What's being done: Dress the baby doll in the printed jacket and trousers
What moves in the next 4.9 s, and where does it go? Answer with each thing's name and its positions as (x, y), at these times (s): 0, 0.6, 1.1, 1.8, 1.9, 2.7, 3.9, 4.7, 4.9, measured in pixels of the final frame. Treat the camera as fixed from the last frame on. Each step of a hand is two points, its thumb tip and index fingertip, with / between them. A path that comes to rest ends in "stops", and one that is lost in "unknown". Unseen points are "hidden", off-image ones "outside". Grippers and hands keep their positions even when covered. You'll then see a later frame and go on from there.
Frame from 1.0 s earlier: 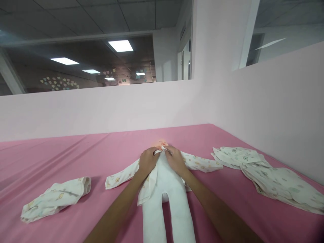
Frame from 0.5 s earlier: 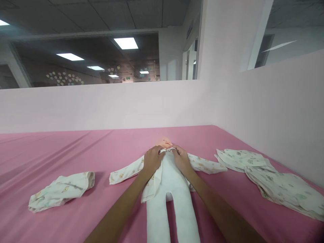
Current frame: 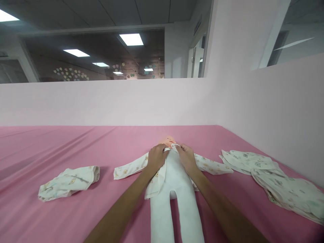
left hand: (167, 149)/(168, 149) (166, 149)/(167, 149) (167, 147)/(168, 151) (166, 150)/(161, 152) (166, 150)/(162, 152) (163, 154)/(164, 156) (168, 158)/(168, 162) (164, 156)/(165, 158) (163, 156)/(164, 158)
right hand: (176, 145)/(173, 145) (172, 147)/(169, 148) (172, 152)/(164, 149) (171, 154)/(162, 151) (172, 154)/(162, 151) (177, 155)/(178, 162) (174, 157)/(171, 154) (179, 156)/(175, 157) (179, 156)/(175, 156)

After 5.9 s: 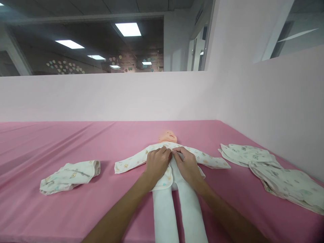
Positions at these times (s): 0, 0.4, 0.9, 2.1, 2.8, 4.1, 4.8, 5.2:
left hand: (167, 152)/(167, 157) (166, 151)/(167, 156) (169, 148)/(168, 156) (167, 149)/(166, 156) (170, 155)/(168, 151) (168, 161)/(171, 164) (171, 162)/(171, 166) (173, 163)/(171, 167)
right hand: (175, 151)/(171, 151) (175, 150)/(171, 153) (174, 153)/(169, 155) (174, 153)/(171, 152) (176, 158)/(175, 151) (184, 159)/(182, 161) (181, 162)/(180, 164) (178, 165)/(175, 166)

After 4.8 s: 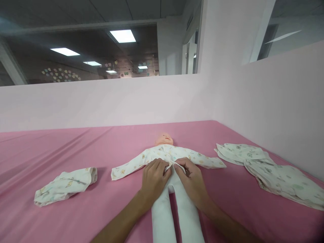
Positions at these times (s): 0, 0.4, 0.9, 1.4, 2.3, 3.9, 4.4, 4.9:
white printed baby jacket: (169, 157) (168, 156) (167, 156) (168, 156) (169, 154) (168, 146) (166, 153) (166, 153)
baby doll: (171, 180) (171, 180) (171, 180) (171, 180) (171, 180) (169, 159) (168, 166) (168, 166)
white trousers with yellow print: (66, 186) (66, 186) (66, 186) (66, 186) (66, 186) (66, 186) (66, 186) (82, 181)
left hand: (167, 165)/(167, 168) (168, 165)/(167, 169) (169, 165)/(167, 169) (167, 168)/(170, 171) (171, 170)/(172, 170) (161, 145)/(154, 141) (138, 156)/(137, 150) (74, 182)/(76, 188)
right hand: (176, 164)/(175, 166) (173, 167)/(171, 168) (172, 166)/(171, 165) (173, 167)/(172, 165) (174, 168)/(173, 167) (179, 146)/(180, 144) (182, 149)/(180, 149) (181, 157)/(184, 149)

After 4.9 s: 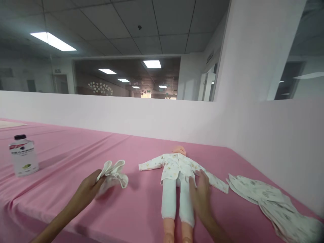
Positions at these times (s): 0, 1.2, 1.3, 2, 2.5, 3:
white trousers with yellow print: (111, 177) hidden outside (202, 209) (219, 213) (225, 161)
left hand: (106, 175)/(105, 181) outside outside (201, 145)/(206, 141) (219, 175)/(214, 173) (187, 138)/(189, 140)
right hand: (191, 177)/(194, 170) outside outside (205, 151)/(207, 149) (232, 151)/(240, 153) (257, 139)/(257, 140)

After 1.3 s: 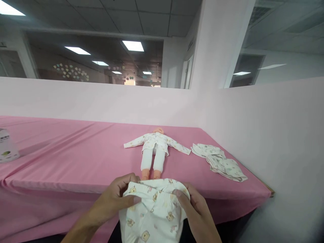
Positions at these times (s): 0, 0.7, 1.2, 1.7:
white trousers with yellow print: (153, 211) (161, 152) (173, 156) (179, 127)
left hand: (140, 195)/(133, 194) (162, 117)/(166, 114) (175, 136)/(175, 137) (158, 116)/(160, 117)
right hand: (178, 190)/(173, 185) (165, 121)/(167, 120) (184, 121)/(188, 122) (193, 111)/(193, 111)

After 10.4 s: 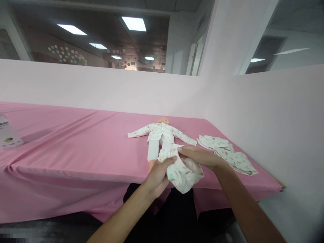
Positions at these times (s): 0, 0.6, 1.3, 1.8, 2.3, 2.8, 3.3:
white trousers with yellow print: (181, 170) (162, 185) (162, 184) (160, 180) (163, 173) (164, 170) (164, 168)
left hand: (176, 154)/(179, 150) (158, 174)/(160, 168) (157, 176)/(160, 169) (148, 167)/(151, 162) (147, 158)/(154, 154) (151, 160)/(154, 160) (150, 169)/(155, 163)
right hand: (178, 148)/(176, 158) (158, 159)/(147, 157) (153, 150)/(148, 143) (160, 153)/(150, 150) unknown

